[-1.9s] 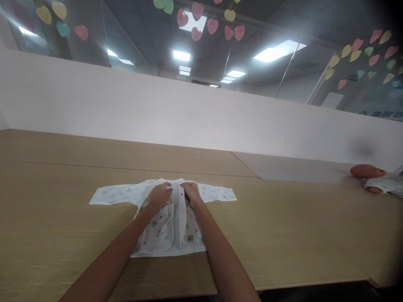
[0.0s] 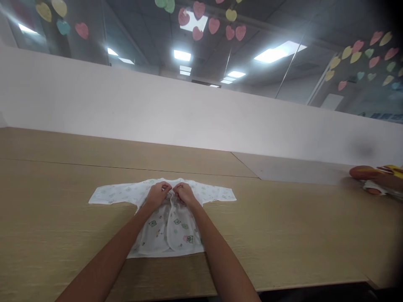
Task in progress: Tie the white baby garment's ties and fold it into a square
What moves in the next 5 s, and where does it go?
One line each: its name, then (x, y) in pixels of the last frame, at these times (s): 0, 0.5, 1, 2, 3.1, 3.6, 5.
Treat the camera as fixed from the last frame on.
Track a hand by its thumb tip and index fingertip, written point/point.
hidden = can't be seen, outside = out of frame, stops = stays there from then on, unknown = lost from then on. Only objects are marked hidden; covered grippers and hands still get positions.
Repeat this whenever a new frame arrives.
left hand: (171, 186)/(172, 189) (168, 191)/(172, 185) (175, 194)/(175, 184) (172, 200)/(173, 201) (174, 192)/(171, 191) (172, 197)/(170, 192) (173, 196)/(172, 190)
right hand: (175, 190)/(174, 191) (171, 194)/(177, 199) (173, 195)/(178, 201) (176, 199)/(177, 199) (175, 198)/(174, 201) (174, 198)/(174, 198) (175, 200)/(173, 202)

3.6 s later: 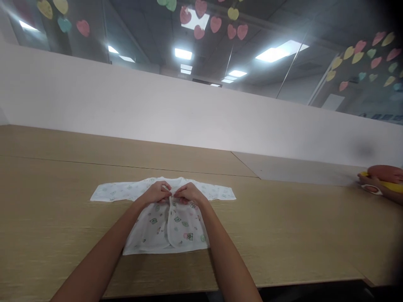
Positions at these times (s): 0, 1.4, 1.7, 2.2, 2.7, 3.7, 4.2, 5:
left hand: (172, 195)/(170, 190) (173, 194)/(172, 189) (173, 196)/(172, 190) (168, 196)/(170, 191) (169, 215)/(172, 214) (171, 214)/(170, 208) (172, 208)/(173, 202) (172, 210)/(170, 201)
right hand: (174, 196)/(174, 197) (175, 198)/(174, 200) (175, 198)/(173, 199) (175, 197)/(176, 198) (170, 215)/(179, 213) (174, 210)/(179, 211) (172, 216)/(175, 214) (173, 214)/(177, 211)

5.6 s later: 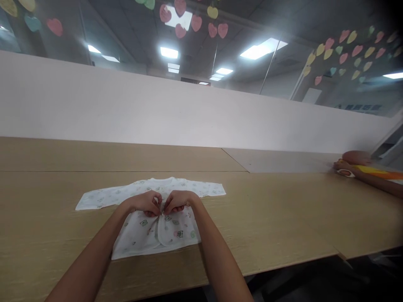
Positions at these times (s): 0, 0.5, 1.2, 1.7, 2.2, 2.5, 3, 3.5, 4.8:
white patterned baby shirt: (158, 216) (158, 214) (158, 183) (163, 189) (163, 189) (160, 189) (159, 188) (157, 187) (163, 190)
left hand: (160, 214)/(159, 206) (140, 190)/(139, 189) (109, 157)/(101, 160) (95, 191)/(92, 190) (99, 186)/(93, 179) (99, 187)/(95, 181) (99, 181)/(95, 178) (167, 190)/(173, 180) (133, 203)/(141, 201)
right hand: (165, 216)/(167, 214) (166, 247)/(168, 243) (216, 164)/(213, 164) (225, 185)/(222, 184) (217, 179)/(220, 175) (173, 179)/(173, 169) (158, 186)/(158, 181) unknown

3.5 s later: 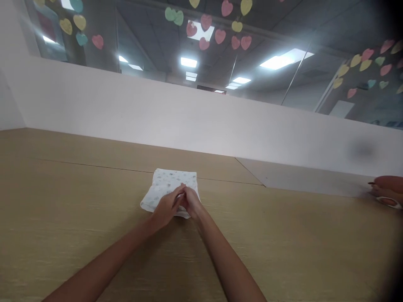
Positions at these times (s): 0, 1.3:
left hand: (181, 196)/(186, 185) (147, 204)/(153, 203)

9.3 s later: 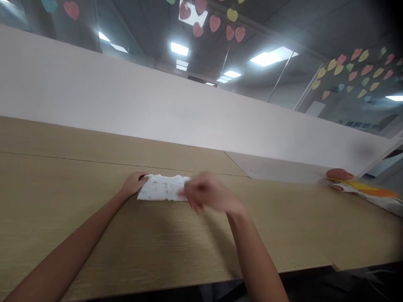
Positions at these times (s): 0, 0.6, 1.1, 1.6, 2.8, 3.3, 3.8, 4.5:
white patterned baby shirt: (165, 188) (170, 159) (170, 209) (162, 214) (161, 208) stops
left hand: (149, 177)/(150, 176) (141, 143)/(141, 143) (142, 155)/(140, 155) (118, 180)/(112, 183) (164, 183)/(164, 185) (164, 182)/(165, 185) (164, 185)/(166, 181) (163, 191)/(167, 185)
right hand: (184, 178)/(187, 190) (205, 148)/(203, 148) (198, 155)/(201, 161) unknown

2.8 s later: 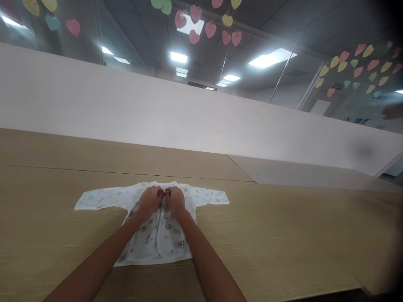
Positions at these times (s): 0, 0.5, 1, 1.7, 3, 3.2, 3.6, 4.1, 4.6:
left hand: (163, 191)/(163, 194) (162, 191)/(163, 194) (162, 194)/(164, 190) (160, 201)/(165, 194) (159, 218)/(165, 205) (159, 217)/(162, 205) (161, 216)/(162, 206) (160, 187)/(159, 184) (162, 193)/(164, 189)
right hand: (168, 191)/(165, 193) (168, 192)/(167, 193) (170, 197)/(165, 198) (168, 204)/(165, 204) (164, 223)/(168, 224) (164, 223)/(168, 224) (164, 223)/(165, 224) (159, 195)/(166, 193) (172, 194)/(166, 192)

